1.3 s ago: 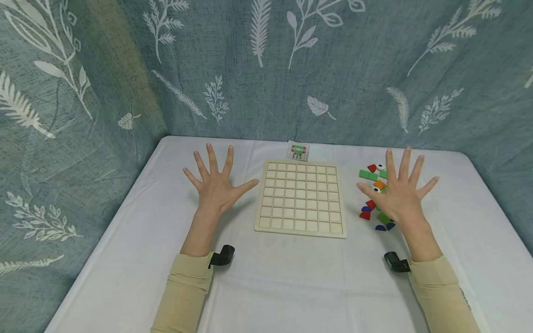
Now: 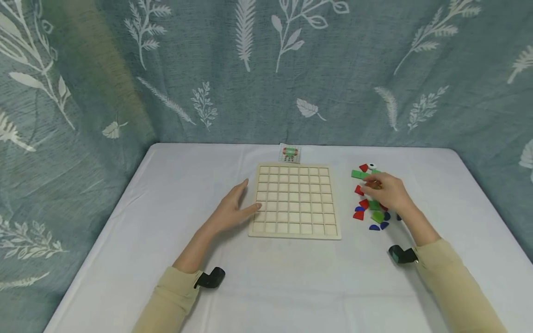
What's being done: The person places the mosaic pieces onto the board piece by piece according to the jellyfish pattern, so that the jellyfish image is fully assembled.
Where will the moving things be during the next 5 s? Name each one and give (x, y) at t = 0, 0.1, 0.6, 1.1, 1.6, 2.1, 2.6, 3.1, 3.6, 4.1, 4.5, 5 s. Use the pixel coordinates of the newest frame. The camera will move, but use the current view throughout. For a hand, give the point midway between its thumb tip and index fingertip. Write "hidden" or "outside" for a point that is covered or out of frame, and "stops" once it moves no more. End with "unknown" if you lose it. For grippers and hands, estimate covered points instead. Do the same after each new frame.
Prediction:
red quarter-circle tile: (358, 191) (358, 191) (359, 189) (346, 181) (317, 179) stops
green square tile: (356, 174) (356, 174) (356, 174) (356, 174) (356, 174) (356, 174) (356, 174) (355, 174) (324, 173) (305, 179) stops
left hand: (244, 190) (246, 193) (251, 203) unknown
right hand: (349, 184) (347, 186) (346, 188) (332, 181) (304, 178) (311, 173) (345, 172) (343, 174) (314, 173) (295, 178) (301, 175) (347, 174)

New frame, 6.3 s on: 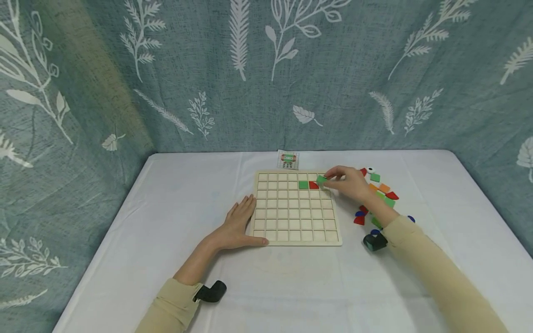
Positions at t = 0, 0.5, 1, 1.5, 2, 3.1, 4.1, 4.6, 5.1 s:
green square tile: (321, 180) (293, 185) stops
green square tile: (375, 178) (375, 178) (375, 178) (375, 178) (375, 178) (311, 181) (283, 186) stops
right hand: (312, 180) (284, 186) (286, 185) (329, 177) (364, 176) (303, 180) (274, 185) (311, 173) (346, 174)

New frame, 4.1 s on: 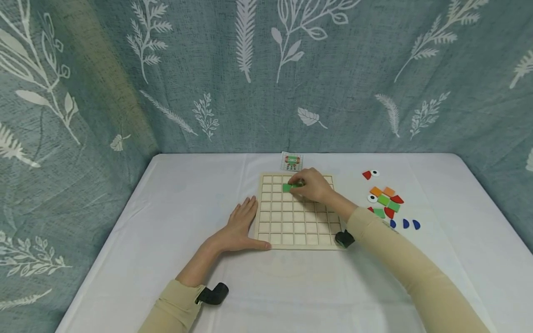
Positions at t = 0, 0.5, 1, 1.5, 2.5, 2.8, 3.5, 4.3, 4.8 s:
red quarter-circle tile: (367, 175) (367, 175) (368, 175) (361, 176) (345, 182) (315, 178) (278, 188) stops
right hand: (278, 187) (315, 175) (351, 176) (341, 177) (335, 181) (307, 179) (270, 187) (294, 182) (357, 187)

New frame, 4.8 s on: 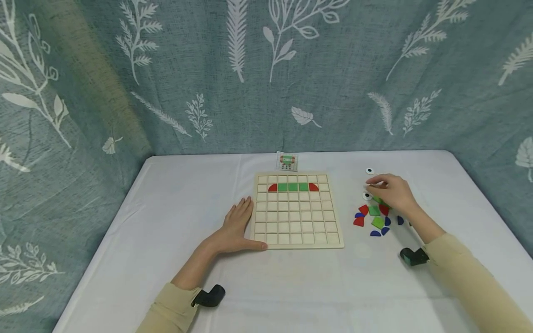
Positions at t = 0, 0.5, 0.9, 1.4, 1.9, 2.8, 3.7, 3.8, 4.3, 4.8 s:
orange square tile: (372, 189) (372, 189) (357, 185) (318, 193) stops
red quarter-circle tile: (364, 209) (364, 209) (364, 209) hidden hidden (364, 209) (353, 204) (345, 204) (317, 204) (315, 205)
right hand: (351, 185) (361, 189) (347, 187) (309, 192) (303, 194) (348, 211) (338, 206) (329, 206) (304, 203) (305, 201)

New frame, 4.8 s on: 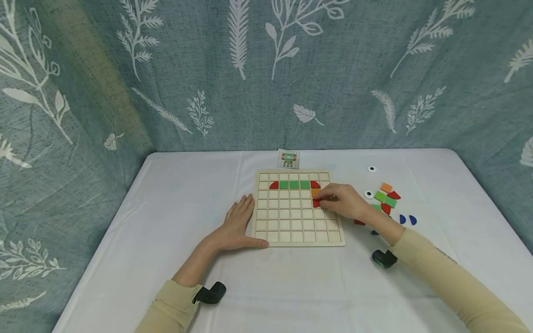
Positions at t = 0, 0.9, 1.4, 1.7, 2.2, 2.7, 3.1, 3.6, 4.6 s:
green square tile: hidden (376, 209) (371, 206) (360, 203) (308, 203) stops
green square tile: (390, 202) (390, 202) (390, 202) (390, 202) (390, 202) (390, 202) (390, 202) (390, 202) (317, 200)
right hand: (306, 199) (365, 208) (358, 206) (346, 203) (298, 204) (298, 202) (346, 191) (378, 202) (309, 200)

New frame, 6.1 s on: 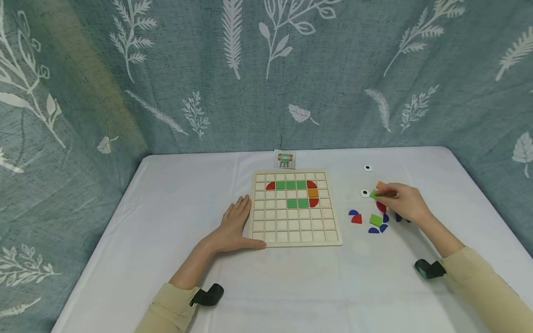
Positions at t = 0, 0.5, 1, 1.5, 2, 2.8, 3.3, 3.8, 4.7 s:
lime green square tile: (375, 194) (371, 197) (326, 199) (282, 203) stops
red quarter-circle tile: (389, 192) (389, 192) (389, 192) (389, 192) (389, 192) (389, 191) (382, 194) (377, 193) (279, 199)
right hand: (362, 195) (358, 197) (316, 199) (273, 205) (274, 205) (373, 191) (372, 194) (365, 194) (272, 201)

